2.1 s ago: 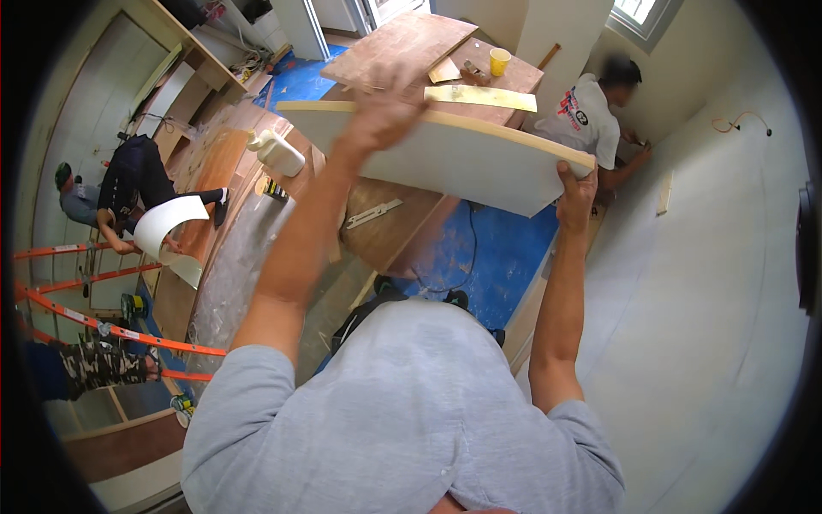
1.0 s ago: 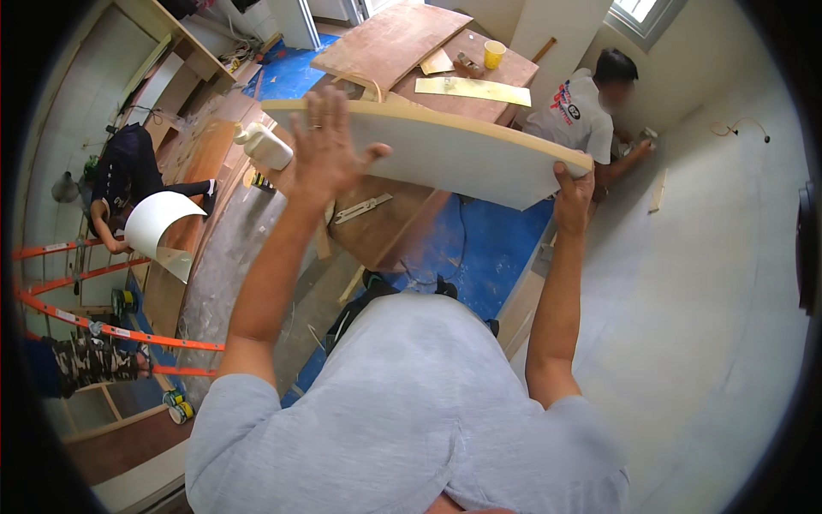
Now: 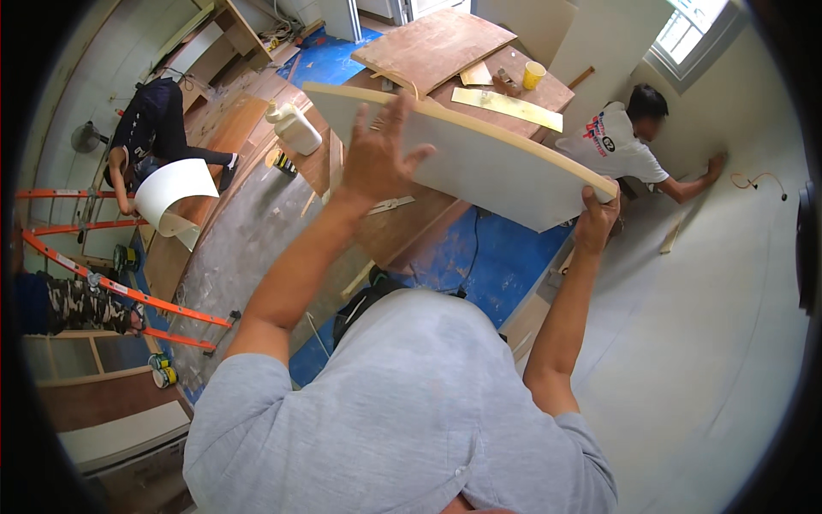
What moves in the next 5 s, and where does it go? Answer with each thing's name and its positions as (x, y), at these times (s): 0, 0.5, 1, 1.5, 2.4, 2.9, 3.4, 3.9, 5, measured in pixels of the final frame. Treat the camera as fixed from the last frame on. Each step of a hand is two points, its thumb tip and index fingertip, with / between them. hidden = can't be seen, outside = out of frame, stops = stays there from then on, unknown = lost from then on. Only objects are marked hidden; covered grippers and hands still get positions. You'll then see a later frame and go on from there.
white laminated plywood panel: (462, 161) (451, 153) (461, 137) (455, 201) (435, 243) (437, 242) (441, 244) (441, 235) (501, 283)
left hand: (429, 147)/(403, 92) (305, 94)/(275, 92) (347, 113)/(349, 113) (368, 127)/(359, 141) (369, 158)/(360, 169) (370, 156)/(360, 167) (376, 158)/(366, 168) (377, 153)/(368, 164) (446, 211)/(442, 212)
right hand: (585, 187)/(597, 184) (589, 186)/(599, 179) (598, 175)/(597, 174) (578, 222)/(571, 235) (552, 277)/(537, 284) (552, 282)/(539, 290) (555, 287)/(540, 288) (557, 292)/(543, 289) (617, 352)/(603, 354)

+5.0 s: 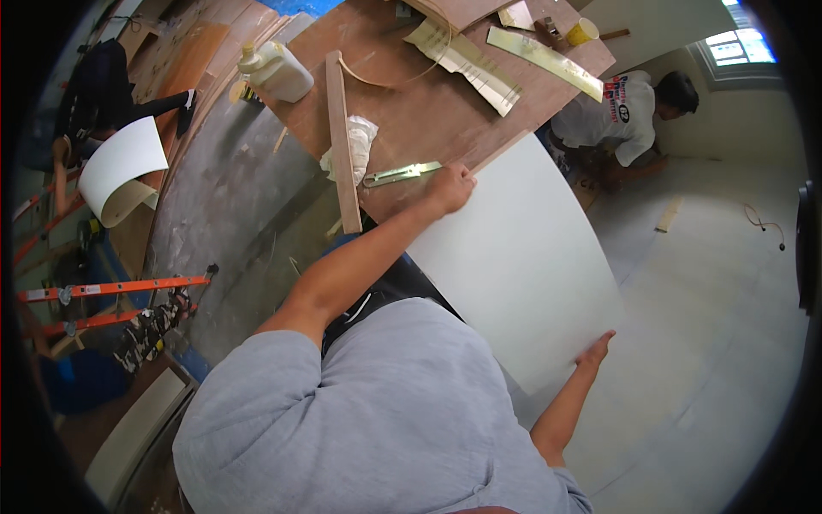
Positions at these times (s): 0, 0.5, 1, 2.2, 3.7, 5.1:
white laminated plywood panel: (520, 257) (506, 239) (486, 185) (472, 179) (449, 175) (455, 180)
long wooden sanding stick: (342, 141) (342, 141) (342, 141) (337, 136) (381, 29) (361, 33)
left hand: (474, 181)/(466, 179) (451, 168)/(438, 161) (422, 99)/(410, 99) (318, 134)/(311, 131) (378, 59)/(369, 41) (381, 187)/(370, 186)
right hand: (615, 330)/(599, 324) (606, 298)/(587, 291) (590, 236)/(569, 240) (579, 231)/(560, 235) (544, 251)/(527, 247) (526, 164)/(529, 168)

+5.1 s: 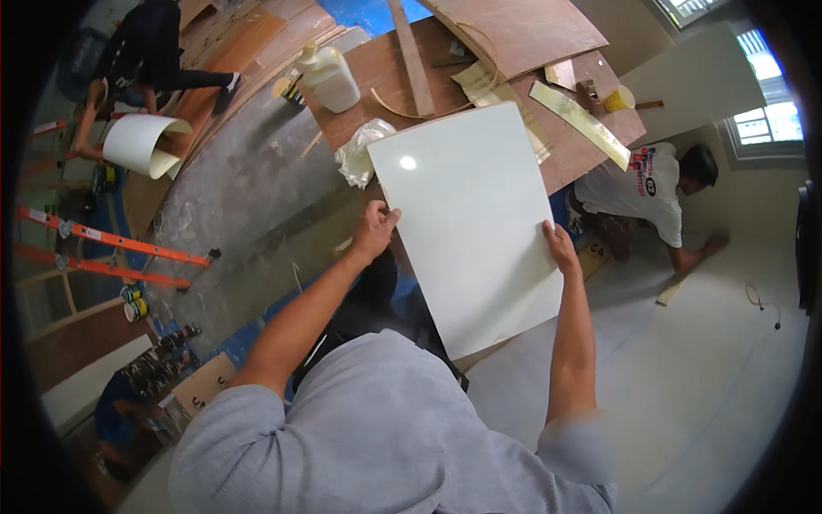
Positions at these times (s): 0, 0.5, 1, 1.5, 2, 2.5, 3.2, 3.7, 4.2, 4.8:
white laminated plywood panel: (473, 225) (471, 224) (526, 247) (512, 252) (506, 257) (506, 257) (505, 241) (512, 170) (472, 162) (499, 209)
metal utility knife: hidden hidden (415, 205) (431, 206) (358, 200) (397, 88) stops
left hand: (400, 216)/(389, 213) (417, 219)/(401, 215) (478, 218)/(461, 202) (422, 209)/(425, 195) (371, 194)/(364, 188) (399, 113)/(390, 114) (443, 293)/(430, 283) (539, 162)/(513, 152) (508, 161)/(486, 132) (529, 214)/(503, 184)
right hand: (543, 222)/(545, 226) (556, 219)/(551, 232) (590, 266)/(574, 273) (580, 268)/(568, 278) (577, 272)/(567, 284) (578, 275)/(565, 283) (571, 272)/(555, 277) (542, 186)/(518, 176) (483, 180)/(472, 176) (636, 214)/(647, 203)

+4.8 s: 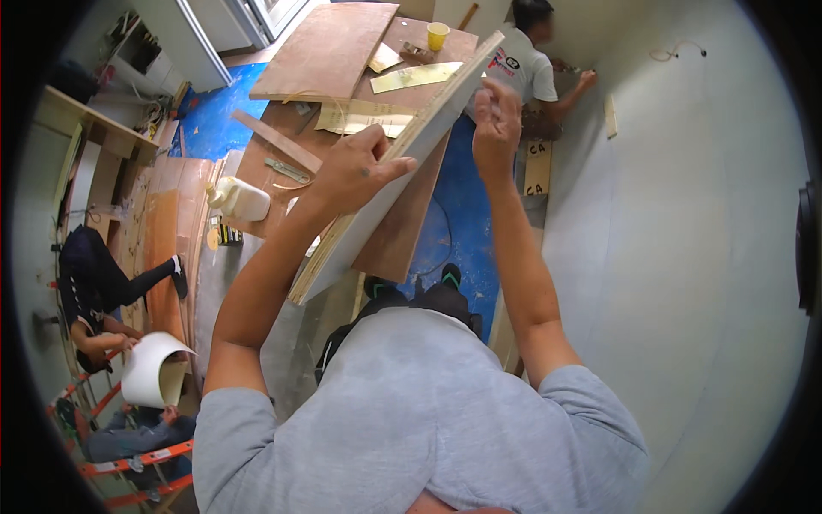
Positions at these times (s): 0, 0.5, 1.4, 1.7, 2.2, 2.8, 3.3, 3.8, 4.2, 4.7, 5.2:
white laminated plywood panel: (392, 177) (380, 170) (393, 186) (351, 188) (379, 166) (388, 152) (407, 143) (411, 149) (404, 148) (400, 159) (403, 158)
white plastic glue bottle: (242, 199) (242, 199) (244, 193) (245, 199) (223, 223) (278, 355) (354, 207) (360, 212) (363, 213) (358, 212) (367, 186)
left hand: (409, 162)/(379, 161) (341, 191)/(347, 186) (259, 199)/(238, 190) (259, 206)/(250, 199) (221, 231)/(223, 222) (272, 404)/(240, 367) (345, 228)/(328, 213) (348, 227)/(336, 210) (356, 218)/(340, 202) (358, 221)/(345, 206) (373, 195)/(342, 175)
right hand: (480, 94)/(482, 80) (386, 119)/(382, 109) (469, 38)/(461, 39) (372, 150)/(365, 141) (386, 172)/(355, 139) (422, 88)/(413, 78) (437, 86)/(438, 82) (435, 147)/(408, 120) (449, 89)/(435, 78) (444, 80)/(423, 67) (439, 109)/(419, 87)

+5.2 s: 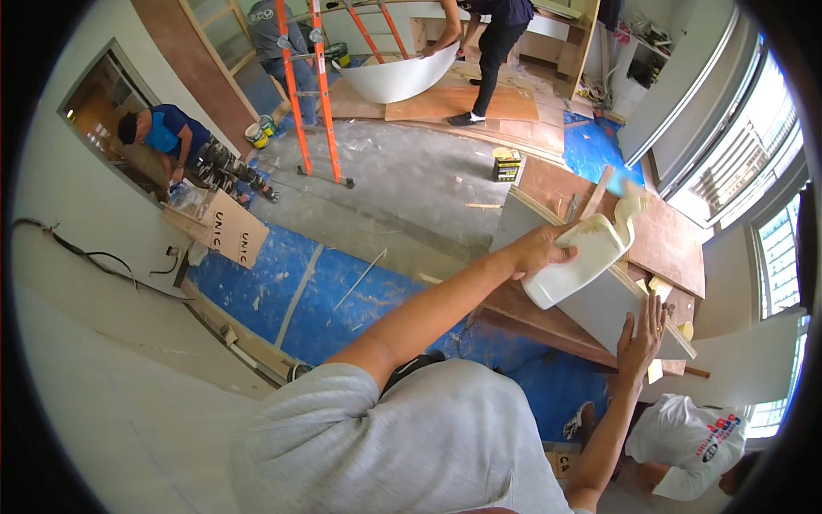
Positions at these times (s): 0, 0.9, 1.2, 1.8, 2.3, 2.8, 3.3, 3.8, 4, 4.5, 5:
white laminated plywood panel: (597, 289) (596, 283) (612, 296) (614, 303) (610, 299) (626, 306) (637, 311) (650, 317) stops
white plastic glue bottle: (578, 260) (565, 245) (563, 247) (562, 245) (562, 244) (551, 237) (529, 223) (518, 219) stops
left hand: (580, 255)/(589, 235) (563, 239)/(567, 236) (565, 237)/(571, 228) (562, 235)/(567, 226) (560, 233)/(565, 225) (549, 227)/(553, 216) (525, 212)/(530, 202) (514, 209)/(517, 200) (515, 205)/(520, 201) stops
right hand: (634, 315)/(649, 294) (677, 345)/(695, 332) (643, 354)/(665, 336) (670, 349)/(689, 335) (693, 347)/(694, 344) (696, 333)/(689, 340) (693, 328)/(688, 326) (683, 349)/(690, 337) (688, 349)/(695, 342) (688, 339)/(689, 333) (695, 339)/(695, 336)

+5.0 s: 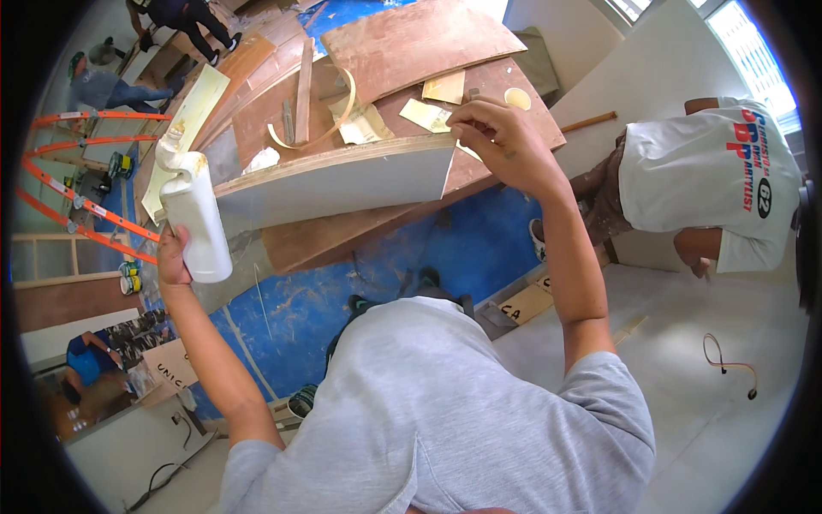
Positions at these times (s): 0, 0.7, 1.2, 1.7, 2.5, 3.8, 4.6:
white laminated plywood panel: (334, 182) (304, 191) (300, 191) (303, 189) (308, 188) (315, 183) (315, 183)
white plastic glue bottle: (195, 221) (212, 218) stops
left hand: (176, 225)/(183, 210) (194, 226)/(203, 202) (195, 227)/(205, 199) (196, 225)/(205, 193) stops
right hand: (457, 131)/(457, 126) (454, 125)/(468, 123) (452, 126)/(460, 116) (463, 116)/(471, 106) (455, 124)/(459, 119) (485, 111)/(482, 112) (509, 108)/(517, 107)

